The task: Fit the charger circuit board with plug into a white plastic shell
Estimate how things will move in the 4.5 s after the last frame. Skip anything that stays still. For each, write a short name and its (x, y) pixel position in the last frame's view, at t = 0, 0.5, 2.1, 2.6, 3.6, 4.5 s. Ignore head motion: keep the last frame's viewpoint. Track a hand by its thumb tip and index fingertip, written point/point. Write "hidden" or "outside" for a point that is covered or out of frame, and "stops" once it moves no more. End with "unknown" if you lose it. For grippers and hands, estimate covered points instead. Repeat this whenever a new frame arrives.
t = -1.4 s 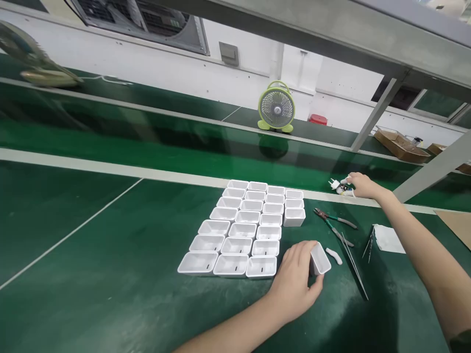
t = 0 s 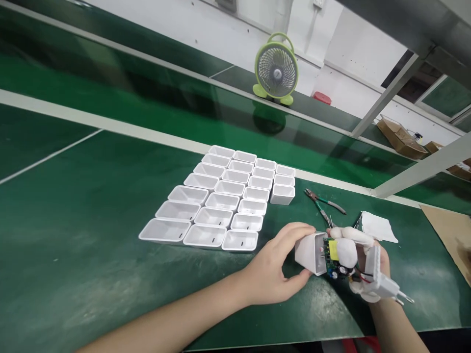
white plastic shell: (311, 253) (310, 256) (312, 262) (304, 254) (301, 254) (320, 259)
charger circuit board with plug: (353, 265) (349, 264) (338, 279) (304, 248) (303, 254) (305, 249)
left hand: (306, 265)/(321, 235) (308, 269)/(322, 236) (310, 287)/(321, 229) (318, 294)/(313, 234) (309, 270)/(311, 246) (280, 260)/(288, 227)
right hand: (353, 285)/(347, 233) (336, 290)/(340, 242) (337, 298)/(336, 236) (301, 268)/(306, 239) (306, 268)/(302, 248) (312, 269)/(299, 256)

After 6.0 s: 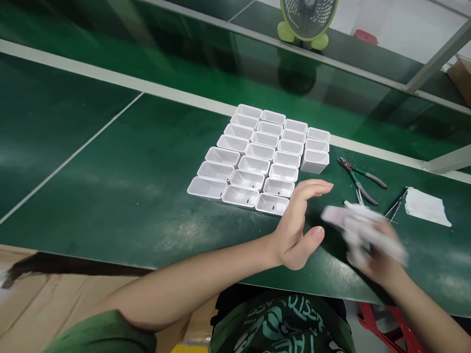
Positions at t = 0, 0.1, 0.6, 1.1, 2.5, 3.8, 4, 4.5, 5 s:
white plastic shell: (353, 227) (332, 214) (352, 232) (350, 224) (351, 212) (345, 207) stops
charger circuit board with plug: (339, 217) (335, 207) (351, 208) (342, 227) (338, 221) (337, 220) (338, 221) (338, 223) (340, 225)
metal tweezers: (396, 204) (396, 204) (396, 204) (396, 204) (395, 210) (433, 257) (428, 259) (419, 263) (420, 250)
left hand: (322, 233)/(331, 194) (322, 233)/(332, 198) (361, 264)/(366, 210) (351, 247)/(355, 207) (343, 250)/(334, 206) (347, 249)/(339, 208) (349, 250)/(341, 209) (351, 253)/(343, 210) (352, 253)/(344, 211)
right hand: (343, 237)/(341, 217) (338, 232)/(332, 216) (361, 220)/(336, 206) (349, 239)/(355, 218) (406, 201)/(399, 192) (407, 248)/(410, 244) unknown

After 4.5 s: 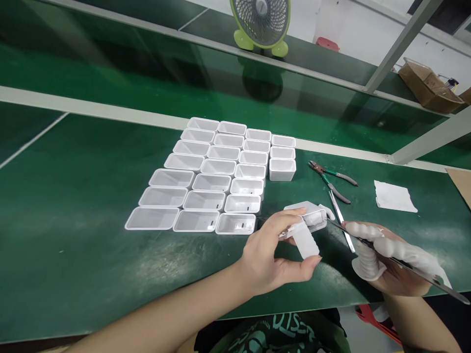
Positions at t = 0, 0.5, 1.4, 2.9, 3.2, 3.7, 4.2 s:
white plastic shell: (311, 217) (312, 218) (314, 220) (316, 221) (320, 225) (330, 209) (344, 131)
charger circuit board with plug: (305, 233) (307, 236) (306, 238) (305, 239) (304, 241) (317, 215) (346, 115)
metal tweezers: (390, 258) (389, 244) (393, 280) (414, 233) (358, 196) (359, 212) (359, 212)
left hand: (322, 262)/(306, 220) (323, 262)/(308, 221) (320, 273)/(303, 226) (318, 282)/(302, 227) (316, 289)/(298, 230) (318, 260)/(299, 212) (303, 243)/(313, 226)
right hand: (359, 249)/(357, 236) (353, 240)/(349, 237) (386, 254)/(358, 244) (429, 224)/(377, 207) (361, 204)/(361, 199) (329, 218)/(327, 197) (342, 134)/(351, 122)

